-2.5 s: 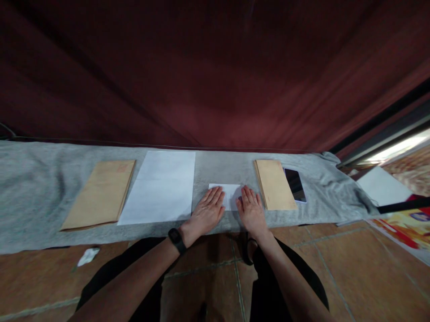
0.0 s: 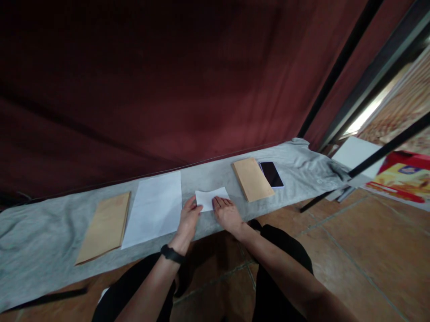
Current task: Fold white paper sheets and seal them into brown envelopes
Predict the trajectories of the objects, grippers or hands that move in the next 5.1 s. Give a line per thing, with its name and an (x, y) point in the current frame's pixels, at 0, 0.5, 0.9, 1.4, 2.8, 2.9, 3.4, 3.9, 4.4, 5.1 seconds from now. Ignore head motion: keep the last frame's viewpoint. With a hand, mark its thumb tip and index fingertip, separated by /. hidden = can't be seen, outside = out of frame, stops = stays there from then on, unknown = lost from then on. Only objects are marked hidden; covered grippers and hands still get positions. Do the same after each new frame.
left hand: (203, 203)/(197, 195) (208, 204)/(201, 196) (200, 207)/(194, 193) (215, 204)/(206, 194) (205, 215)/(198, 202) (205, 217)/(197, 205) (212, 229)/(207, 214) (215, 235)/(207, 218) (217, 236)/(206, 217) (215, 213)/(210, 202)
right hand: (214, 208)/(212, 199) (219, 198)/(214, 202) (213, 201)/(210, 197) (214, 208)/(211, 196) (213, 206)/(213, 194) (212, 206)/(213, 194) (202, 210)/(198, 202) (194, 206)/(193, 198) (208, 208)/(207, 195) (221, 204)/(224, 191)

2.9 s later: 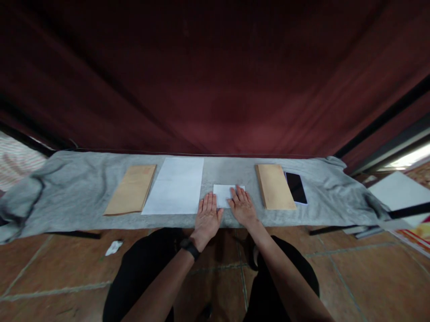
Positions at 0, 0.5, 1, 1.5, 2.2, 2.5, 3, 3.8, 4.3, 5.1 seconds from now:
left hand: (221, 210)/(216, 195) (226, 223)/(223, 207) (227, 230)/(222, 210) (229, 231)/(222, 210) (233, 209)/(229, 196) (231, 202)/(223, 188) (229, 205)/(219, 190) (219, 187)/(218, 184) (215, 195)/(212, 182) (234, 206)/(225, 191)
right hand: (229, 201)/(232, 189) (219, 202)/(217, 193) (212, 196)/(212, 187) (225, 201)/(226, 189) (238, 201)/(243, 189) (238, 202)/(243, 189) (245, 196)/(247, 193) (244, 189)/(244, 193) (243, 197)/(243, 199) (244, 196)/(246, 195)

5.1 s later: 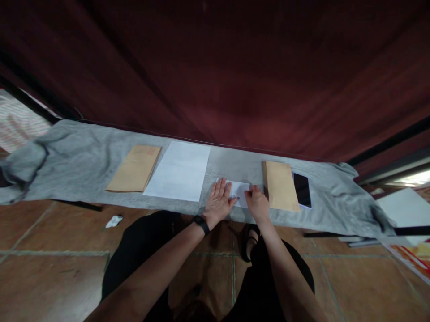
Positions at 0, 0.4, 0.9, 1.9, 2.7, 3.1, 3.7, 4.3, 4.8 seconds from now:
brown envelope: (135, 168) (135, 168) (135, 168) hidden (185, 161) (169, 157) (159, 165) stops
left hand: (236, 200)/(229, 184) (229, 199)/(229, 185) (215, 204)/(214, 191) unknown
right hand: (248, 191)/(249, 190) (228, 196)/(227, 186) (227, 199)/(229, 186) (224, 201)/(229, 186) (228, 196)/(228, 185) (220, 197)/(222, 185) (221, 198)/(222, 186) (224, 198)/(222, 187) (229, 198)/(230, 185)

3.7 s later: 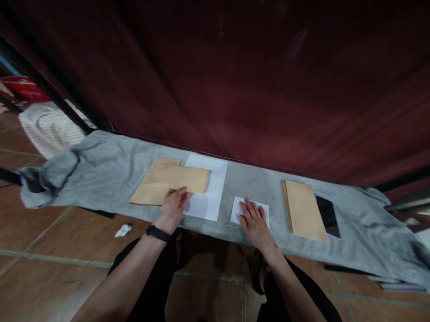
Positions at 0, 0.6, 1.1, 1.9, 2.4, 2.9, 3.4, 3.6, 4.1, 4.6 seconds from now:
left hand: (188, 188)/(181, 190) (243, 213)/(243, 203) (250, 222)/(242, 200) (245, 219)/(240, 200) (241, 219)/(239, 201) (237, 218)/(237, 201) (242, 219)/(244, 204) (239, 221)/(239, 204) (186, 201)/(198, 173) (184, 197)/(198, 172)
right hand: (241, 218)/(242, 204) (243, 218)/(241, 205) (249, 218)/(250, 204) (262, 221)/(268, 207) (247, 219)/(249, 205) (254, 218)/(262, 207) (246, 216)/(248, 203) (251, 218)/(256, 205) (252, 218)/(256, 206) (252, 216)/(250, 206)

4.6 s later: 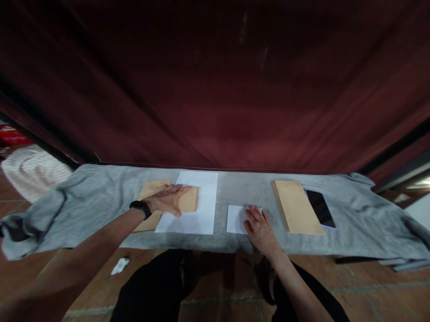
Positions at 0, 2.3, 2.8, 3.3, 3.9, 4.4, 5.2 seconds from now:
brown envelope: (171, 199) (233, 228) (231, 226) (225, 219) (203, 206) stops
left hand: (177, 216)/(189, 188) (225, 239)/(245, 220) (221, 229)/(241, 213) (219, 226)/(237, 208) (201, 220)/(208, 192) (198, 222)/(206, 194) (202, 222)/(207, 191)

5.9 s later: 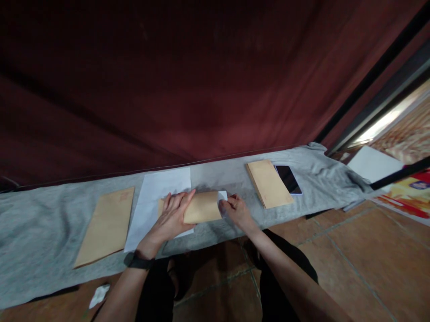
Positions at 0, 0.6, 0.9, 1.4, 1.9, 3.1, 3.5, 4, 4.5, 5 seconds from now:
brown envelope: (191, 207) (196, 207) (197, 207) (211, 184) (211, 188) (217, 194) stops
left hand: (194, 222)/(194, 191) (198, 221)/(199, 191) (199, 219)/(200, 191) (206, 201)/(192, 188) (222, 207)/(218, 203) unknown
right hand: (223, 202)/(222, 209) (224, 204)/(223, 201) (224, 203)/(225, 195) (233, 197)/(232, 197) (231, 200)/(230, 198) (227, 211)/(224, 198) (227, 211)/(224, 199) (232, 208)/(225, 202) (238, 205)/(230, 206) (237, 210)/(232, 208)

